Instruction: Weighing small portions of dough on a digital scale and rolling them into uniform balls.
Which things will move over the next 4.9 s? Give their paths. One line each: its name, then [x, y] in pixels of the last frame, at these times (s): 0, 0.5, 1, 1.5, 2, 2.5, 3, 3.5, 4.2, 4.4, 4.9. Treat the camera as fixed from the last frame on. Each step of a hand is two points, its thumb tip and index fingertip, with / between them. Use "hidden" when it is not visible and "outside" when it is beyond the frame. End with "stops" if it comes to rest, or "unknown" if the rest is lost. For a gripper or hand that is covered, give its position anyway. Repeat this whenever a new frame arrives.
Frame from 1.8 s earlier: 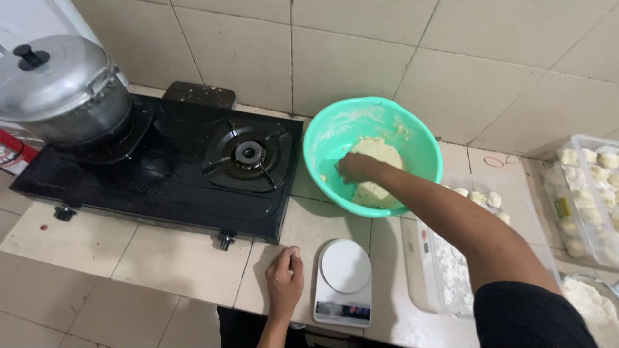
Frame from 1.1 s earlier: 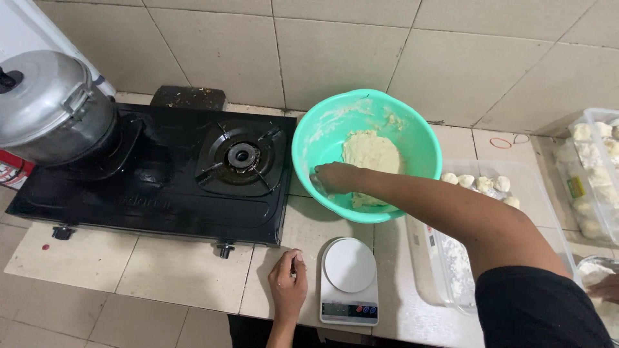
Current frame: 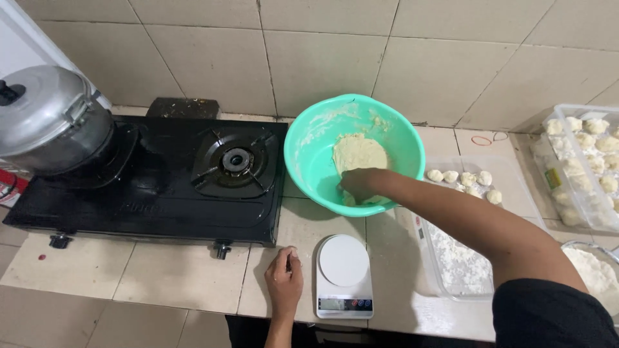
small dough ball: hidden hidden hidden hidden [398, 120] [354, 165] hidden hidden hidden hidden [348, 268]
left hand: [292, 254]/[296, 254] [293, 254]/[297, 253] [294, 251]/[297, 247] [363, 188]/[355, 167] [354, 180]/[356, 168] [349, 133]/[361, 147] [334, 193]/[344, 172] [334, 237]/[361, 227] [307, 236]/[328, 194] [351, 249]/[375, 227] [281, 218]/[290, 203]
right hand: [361, 201]/[340, 192] [357, 178]/[349, 173] [360, 173]/[352, 183] [359, 166]/[354, 164] [390, 119]/[391, 109] [354, 216]/[377, 164] [359, 251]/[345, 200] [363, 246]/[360, 197] [336, 333]/[329, 265] [375, 255]/[384, 201] [340, 274]/[344, 251]

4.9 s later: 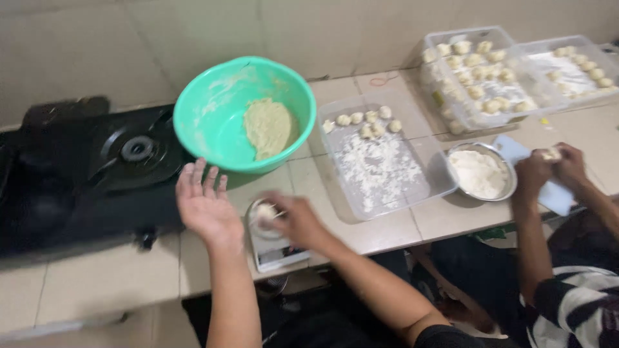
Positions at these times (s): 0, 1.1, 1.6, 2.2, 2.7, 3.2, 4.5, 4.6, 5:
small dough ball: [264, 213] [268, 213] [268, 213] [268, 213] [273, 212] [268, 212] [271, 211] [271, 211] [276, 210]
left hand: [181, 181]/[190, 167] [212, 214]/[219, 211] [211, 218]/[217, 218] [259, 223]/[260, 205] [270, 217]/[274, 197] [275, 215]/[277, 206] [250, 216]/[248, 210] [262, 220]/[264, 207] [275, 217]/[276, 206]
right hand: [256, 220]/[257, 199] [297, 189]/[294, 180] [321, 187]/[324, 185] [282, 217]/[276, 205] [275, 210]/[275, 206] [291, 193]/[290, 188] [292, 213]/[290, 200] [283, 221]/[278, 209] [276, 213]/[279, 206]

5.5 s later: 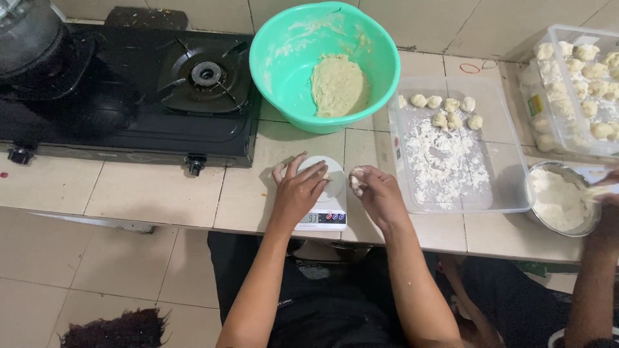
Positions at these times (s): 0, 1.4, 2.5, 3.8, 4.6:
left hand: [327, 180]/[328, 172] [305, 172]/[306, 167] [331, 184]/[332, 169] [277, 167]/[283, 164] [280, 172]/[285, 167]
right hand: [354, 174]/[350, 171] [348, 177]/[350, 168] [368, 164]/[364, 164] [383, 165]/[370, 169] [372, 61]/[386, 96]

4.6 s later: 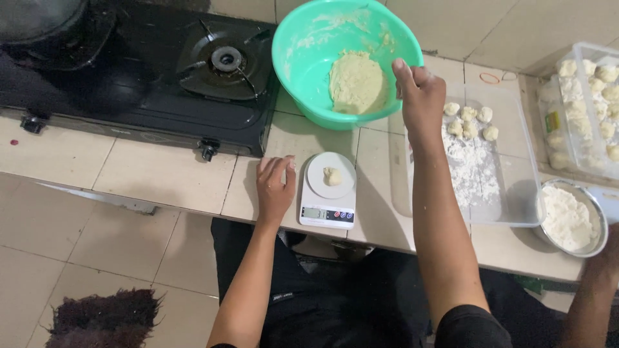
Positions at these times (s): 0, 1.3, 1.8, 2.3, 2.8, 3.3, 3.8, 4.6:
small dough ball: [333, 177] [332, 173] [452, 130] [447, 122] [436, 130] stops
left hand: [290, 165]/[295, 160] [289, 165]/[293, 162] [287, 161]/[293, 160] [288, 164]/[292, 162] [289, 163]/[292, 160] [288, 163]/[291, 158] [288, 161]/[291, 157] [359, 94]/[358, 86]
right hand: [396, 60]/[406, 98] [331, 181]/[329, 176] [454, 112]/[448, 124] [443, 128]/[447, 126] [461, 69]/[458, 72] [316, 105]/[335, 89] [340, 103]/[341, 102] [369, 68]/[374, 62]

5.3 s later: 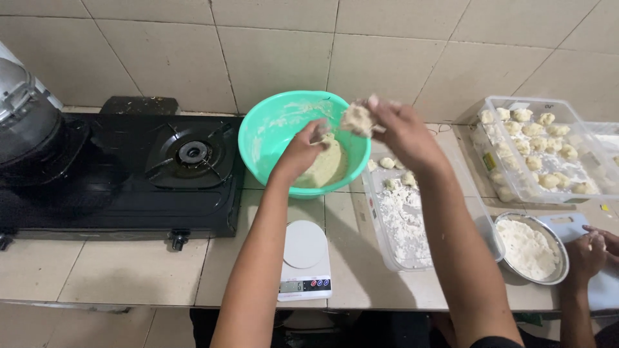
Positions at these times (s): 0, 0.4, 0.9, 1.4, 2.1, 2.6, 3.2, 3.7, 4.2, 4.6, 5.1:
small dough ball: [356, 120] [326, 191] [292, 269] [334, 244] [305, 243] [305, 242] [305, 242] [305, 242] [307, 242] [300, 247] [296, 244]
left hand: [331, 146]/[327, 120] [268, 152]/[285, 175] [243, 224]/[259, 204] [243, 227]/[250, 225] [252, 240]/[258, 240] [249, 242]/[256, 240] [248, 242]/[255, 240] [295, 252]/[295, 236] [302, 250]/[308, 240] [302, 253]/[305, 239] [251, 242]/[254, 231]
right hand: [355, 96]/[349, 102] [310, 243]/[294, 213] [288, 277]/[278, 253] [314, 243]/[321, 247] [316, 256]/[306, 220] [342, 228]/[335, 222] [349, 228]/[350, 222] [316, 254]/[313, 241] [305, 248]/[310, 240] [328, 244]/[323, 240] [345, 238]/[349, 237]

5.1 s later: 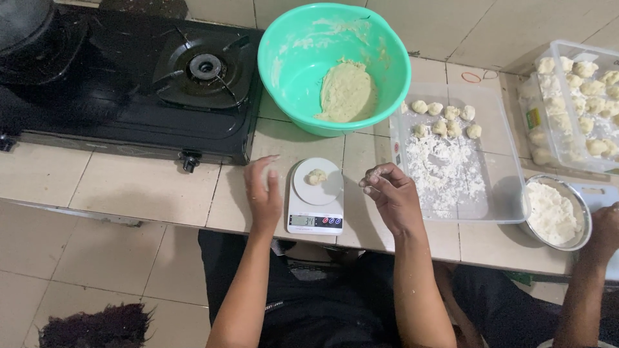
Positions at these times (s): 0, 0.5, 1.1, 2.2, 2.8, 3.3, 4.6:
left hand: [270, 170]/[274, 159] [259, 169]/[265, 166] [318, 193]/[324, 174] [315, 176]/[314, 163] [270, 171]/[274, 165] [271, 171]/[275, 167] [326, 186]/[325, 173]
right hand: [370, 177]/[374, 177] [380, 174]/[371, 171] [327, 185]/[324, 178] [361, 181]/[353, 181] [365, 178]/[364, 177] [369, 175]/[374, 163] [355, 170]/[345, 174]

